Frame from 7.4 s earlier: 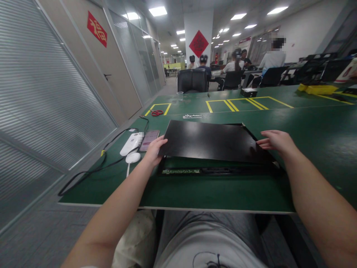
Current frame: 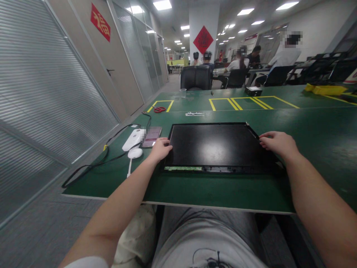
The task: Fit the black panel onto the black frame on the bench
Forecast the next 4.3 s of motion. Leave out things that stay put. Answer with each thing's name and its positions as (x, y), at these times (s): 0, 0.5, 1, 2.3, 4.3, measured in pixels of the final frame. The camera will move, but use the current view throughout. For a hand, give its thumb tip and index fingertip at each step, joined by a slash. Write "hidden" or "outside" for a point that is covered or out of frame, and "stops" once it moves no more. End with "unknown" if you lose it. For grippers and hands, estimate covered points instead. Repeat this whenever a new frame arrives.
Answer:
black rectangular panel: (216, 144) (216, 144) (217, 144) (214, 141) (216, 136)
left hand: (172, 147)/(173, 145) (171, 147)/(173, 144) (170, 146)/(168, 140) (169, 139)/(168, 134) (176, 137)/(175, 128)

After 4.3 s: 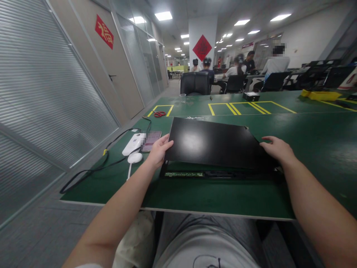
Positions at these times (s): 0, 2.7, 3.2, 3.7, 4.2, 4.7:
black rectangular panel: (215, 141) hidden hidden hidden (248, 127) (227, 132)
left hand: (176, 143)/(175, 133) (177, 153)/(179, 150) (177, 154)/(179, 151) (177, 153)/(179, 149) (172, 143)/(172, 138) (172, 143)/(170, 138)

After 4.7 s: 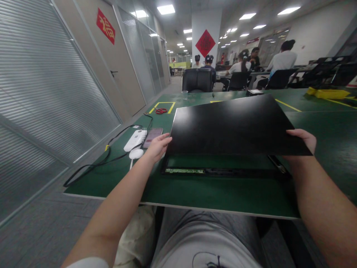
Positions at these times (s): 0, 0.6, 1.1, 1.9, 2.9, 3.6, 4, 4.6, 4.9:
black rectangular panel: (230, 129) (218, 125) (221, 132) (220, 136) (220, 138) (219, 139) stops
left hand: (173, 139)/(171, 134) (170, 136)/(166, 128) (175, 142)/(169, 136) (177, 146)/(173, 137) (176, 148)/(173, 138) stops
right hand: (285, 131)/(278, 125) (264, 135)/(261, 128) (267, 139)/(263, 132) (261, 143)/(259, 136) (261, 140)/(259, 140) (260, 141)/(257, 137) (260, 142)/(257, 136) (260, 142)/(257, 137) (259, 143)/(256, 134)

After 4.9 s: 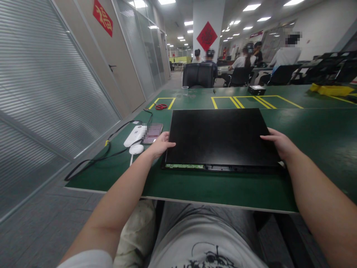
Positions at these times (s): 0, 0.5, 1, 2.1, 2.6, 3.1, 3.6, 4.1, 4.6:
left hand: (177, 146)/(174, 135) (177, 146)/(174, 134) (177, 145)/(174, 135) (178, 147)/(175, 142) (177, 146)/(173, 140) stops
right hand: (260, 139)/(257, 130) (260, 138)/(258, 126) (259, 138)/(261, 126) (256, 141)/(255, 135) (256, 141)/(256, 135) (255, 141)/(257, 136) (255, 141)/(257, 136) stops

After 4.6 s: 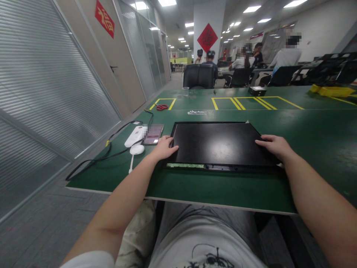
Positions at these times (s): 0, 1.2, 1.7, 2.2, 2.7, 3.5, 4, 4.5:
black rectangular panel: (217, 142) (218, 141) (221, 138) (219, 134) (216, 131) (218, 131) (219, 133) (219, 135)
left hand: (178, 147)/(175, 140) (178, 147)/(174, 139) (177, 145)/(172, 135) (174, 139)/(171, 131) (170, 135)/(169, 125) (172, 134)/(171, 125) (175, 140)/(174, 128) (176, 141)/(175, 128)
right hand: (255, 142)/(258, 139) (257, 142)/(260, 138) (262, 136)/(265, 132) (262, 136)/(266, 128) (262, 136)/(266, 127) (264, 135)/(267, 126) (265, 136)/(269, 127) unknown

